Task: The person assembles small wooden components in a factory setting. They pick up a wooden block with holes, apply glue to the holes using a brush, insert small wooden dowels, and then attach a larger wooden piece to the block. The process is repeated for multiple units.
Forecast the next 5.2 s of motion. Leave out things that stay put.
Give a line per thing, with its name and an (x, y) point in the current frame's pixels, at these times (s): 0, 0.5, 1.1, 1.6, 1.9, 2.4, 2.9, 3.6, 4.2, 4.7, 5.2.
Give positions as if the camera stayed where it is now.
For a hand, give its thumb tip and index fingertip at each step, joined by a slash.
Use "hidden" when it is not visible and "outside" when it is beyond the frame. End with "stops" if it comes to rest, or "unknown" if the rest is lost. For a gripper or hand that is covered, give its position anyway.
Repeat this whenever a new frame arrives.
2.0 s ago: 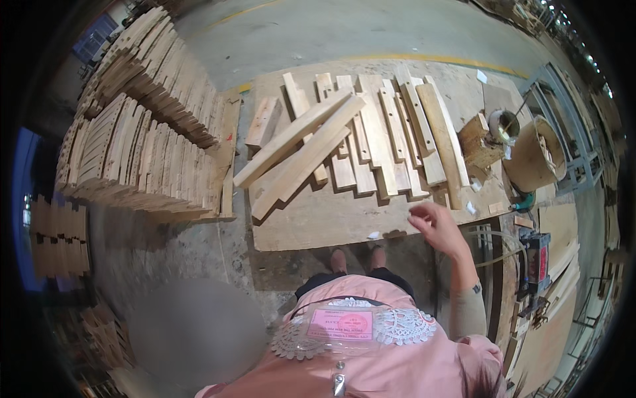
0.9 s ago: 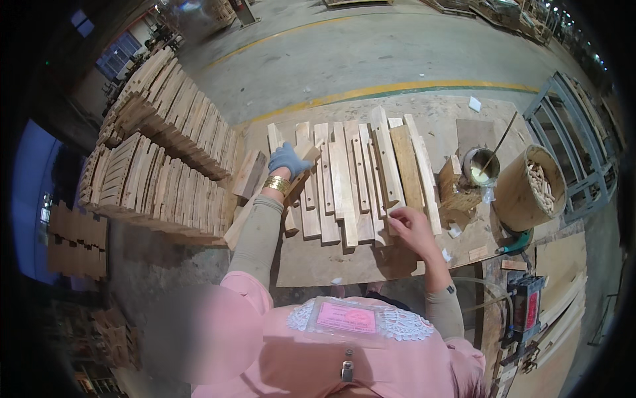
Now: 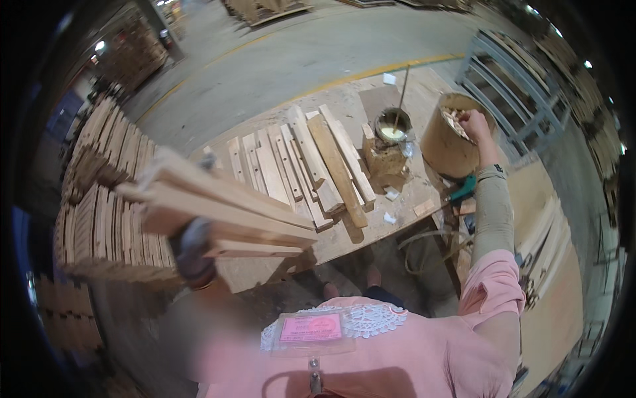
pair of wooden rails with drilled ends: (221, 207) (318, 197) (328, 192) (332, 202) (322, 193) (311, 180) (328, 167) (337, 177) (313, 183) (320, 177) (335, 168)
small wooden dowel: hidden hidden (329, 153) (325, 168) (306, 144) (286, 120) (321, 110) (301, 119) (284, 126) (306, 118) (329, 109)
small wooden dowel: hidden hidden hidden hidden hidden hidden (442, 71) (308, 130) (266, 139) (285, 132) (310, 119)
left hand: (197, 229)/(189, 209) (353, 206)/(293, 168) (358, 206)/(312, 167) (358, 204)/(323, 161) (347, 199)/(306, 152) (339, 184)/(296, 142) (356, 181)/(301, 134) (362, 177)/(324, 136) (340, 188)/(292, 148) (348, 188)/(289, 145) (367, 180)/(300, 138)
right hand: (461, 120)/(461, 117) (456, 123)/(456, 120) (336, 143)/(324, 128) (335, 154)/(321, 143) (325, 147)/(308, 112) (449, 118)/(447, 112) (442, 65)/(438, 58) (314, 131)/(301, 122) (459, 115)/(460, 113) (447, 122)/(448, 118) (447, 83)/(443, 76)

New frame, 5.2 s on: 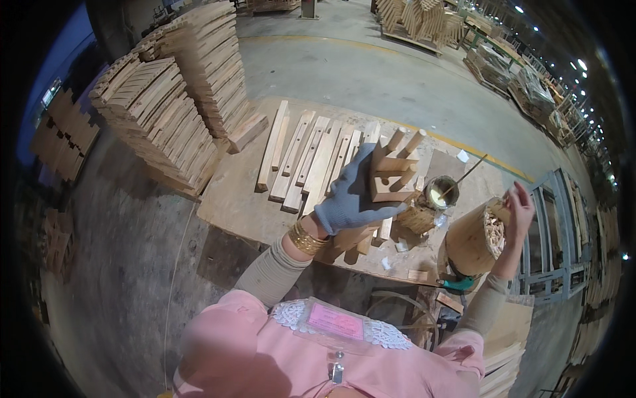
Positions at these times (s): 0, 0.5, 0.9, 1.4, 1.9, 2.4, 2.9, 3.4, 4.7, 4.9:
pair of wooden rails with drilled ends: (386, 189) (382, 196) (380, 199) (356, 187) (356, 188) (357, 188) (352, 190) (358, 191) (298, 184) (262, 178)
long worn wooden striking stick: (365, 242) (365, 242) (365, 242) (380, 209) (370, 232) (450, 110) (484, 70) (406, 111) (393, 194) (393, 194)
small wooden dowel: (414, 142) (424, 142) (419, 141) (379, 124) (385, 125) (391, 127) (381, 134) (389, 139) hidden hidden
small wooden dowel: (396, 139) (406, 141) (401, 139) (358, 124) (367, 125) (372, 127) (362, 134) (370, 137) hidden hidden
small wooden dowel: (507, 196) (388, 180) (381, 176) (361, 161) (370, 163) (373, 165) (360, 166) (362, 167) hidden hidden
left hand: (403, 215)/(378, 147) (405, 207)/(399, 164) (400, 206)/(396, 162) (376, 195)/(363, 156) (377, 195)/(362, 148) (380, 198)/(366, 145) (372, 204)/(353, 148) (372, 200)/(368, 146) (258, 201)/(283, 206) (237, 212)/(244, 215)
right hand: (511, 190)/(512, 183) (403, 180)/(399, 171) (397, 182)/(396, 171) (368, 210)/(393, 199) (371, 202)/(392, 194) (492, 205)/(500, 164) (506, 207)/(516, 147) (494, 201)/(493, 151) (299, 175)/(318, 150) (272, 159)/(291, 132)

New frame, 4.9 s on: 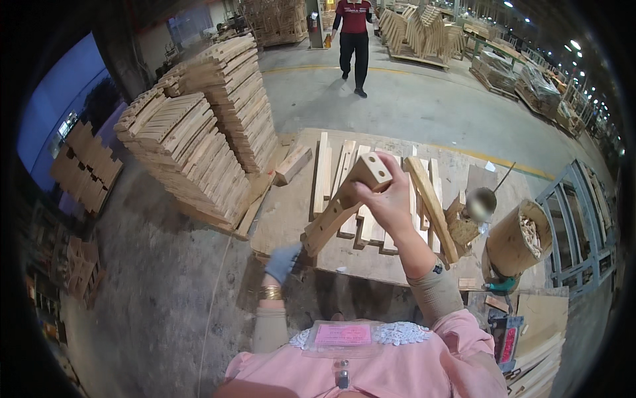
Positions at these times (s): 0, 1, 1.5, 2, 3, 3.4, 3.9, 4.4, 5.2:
pair of wooden rails with drilled ends: (343, 204) (344, 214) (387, 199) (423, 207) (443, 207) (458, 214) (459, 217) stops
thin glue brush: (501, 182) (501, 182) (501, 182) (504, 186) (505, 213) (524, 195) (547, 164) (546, 162) (549, 170)
left hand: (296, 241)/(302, 244) (341, 212)/(330, 178) (389, 190)/(377, 162) (433, 222)/(428, 186) (452, 218)/(451, 182) (466, 226)/(469, 189) (468, 231)/(461, 198) stops
right hand: (352, 186)/(366, 161) (397, 252)/(408, 225) (393, 240)/(400, 217) (499, 179)/(505, 180) (514, 218)/(511, 219) (540, 197)/(533, 202) (552, 140)/(546, 145) (531, 142)/(528, 153) (545, 148)/(540, 152)

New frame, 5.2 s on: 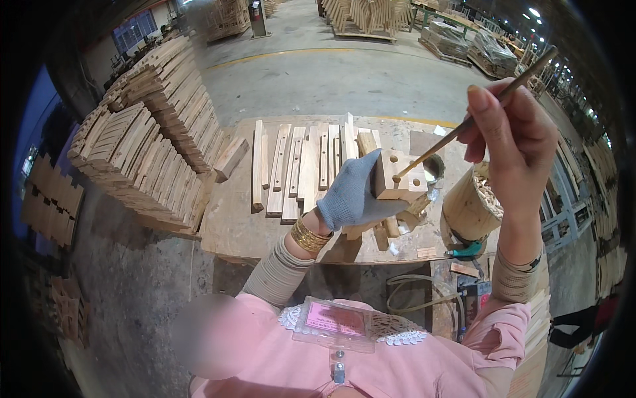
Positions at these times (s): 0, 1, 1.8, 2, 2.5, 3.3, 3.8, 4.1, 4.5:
thin glue brush: (475, 115) (504, 103) (449, 160) (465, 160) (484, 110) (490, 99) (476, 114) (468, 113) (503, 111)
right hand: (473, 90)/(468, 98) (518, 77)/(503, 82) (445, 155)/(445, 157) (477, 151)/(467, 157) (494, 85)/(483, 97) (497, 73)/(484, 84) (464, 97)/(459, 111) (451, 105)/(445, 117) (506, 84)/(493, 96)

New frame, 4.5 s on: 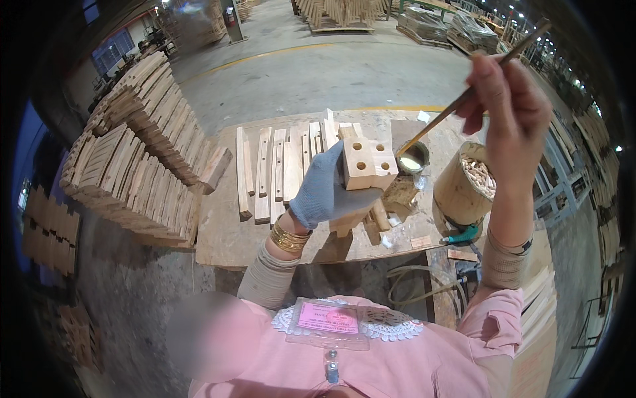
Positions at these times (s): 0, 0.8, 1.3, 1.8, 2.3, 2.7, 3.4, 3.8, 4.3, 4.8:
pair of wooden rails with drilled ends: (365, 181) (350, 168) (352, 163) (368, 165) (366, 169) (358, 171) (354, 160) (362, 161) (368, 165) (361, 163)
thin glue brush: (471, 91) (424, 133) stops
small wooden dowel: hidden hidden hidden (405, 107) (381, 126) (375, 127) hidden hidden hidden hidden
small wooden dowel: hidden hidden hidden hidden hidden hidden hidden (448, 109) (385, 117) (360, 112)
left hand: (378, 191)/(372, 151) (359, 174)/(355, 146) (364, 174)/(357, 142) (385, 176)/(373, 133) (380, 181)/(371, 140) (375, 178)/(369, 140) (369, 169)/(362, 141) (375, 171)/(366, 135) (381, 174)/(376, 140) (375, 174)/(368, 141)
right hand: (476, 60)/(464, 75) (433, 122)/(439, 124) (473, 171)/(474, 166) (415, 99)/(410, 103) (393, 119)/(388, 120) (380, 120)/(382, 117) (470, 174)/(466, 173) (451, 111)/(448, 103) (391, 116)/(384, 104) (387, 124)/(380, 98)

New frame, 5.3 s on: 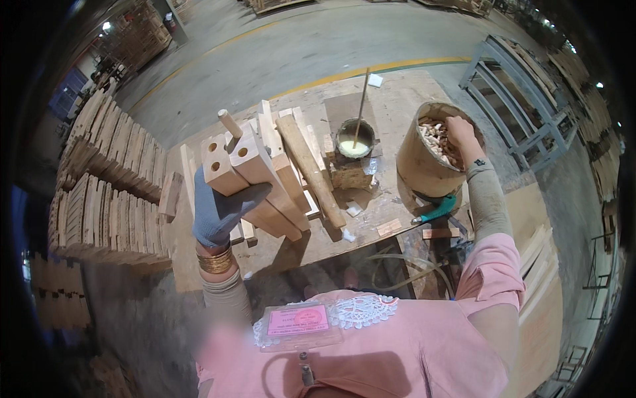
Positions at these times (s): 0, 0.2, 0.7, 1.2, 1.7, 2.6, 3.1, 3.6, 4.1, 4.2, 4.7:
small wooden dowel: (230, 123) (215, 129) (257, 117) (251, 110) (224, 123) (244, 116) (250, 115) (243, 120) (223, 119) (215, 122) (227, 114)
small wooden dowel: hidden hidden (218, 110) (206, 138) (198, 136) (219, 128) (228, 125) (217, 131) (196, 135) (190, 137) (203, 132)
small wooden dowel: hidden hidden hidden hidden hidden (423, 81) (239, 141) (254, 134) (229, 138) (220, 140) (237, 135)
left hand: (267, 190)/(254, 156) (254, 198)/(231, 161) (276, 190)/(260, 148) (271, 191)/(256, 150) (258, 190)/(240, 150) (273, 189)/(244, 142) (273, 189)/(252, 139) (268, 193)/(249, 149) (261, 192)/(245, 156) (253, 192)/(236, 157) (264, 193)/(243, 148)
right hand: (452, 128)/(449, 124) (457, 128)/(454, 127) (232, 100)/(221, 83) (211, 139)/(202, 132) (311, 43)/(300, 8) (423, 75)/(421, 74) (243, 131)/(242, 122) (261, 141)/(249, 115) (455, 138)/(455, 136) (458, 139)/(456, 136) (454, 110)/(454, 105)

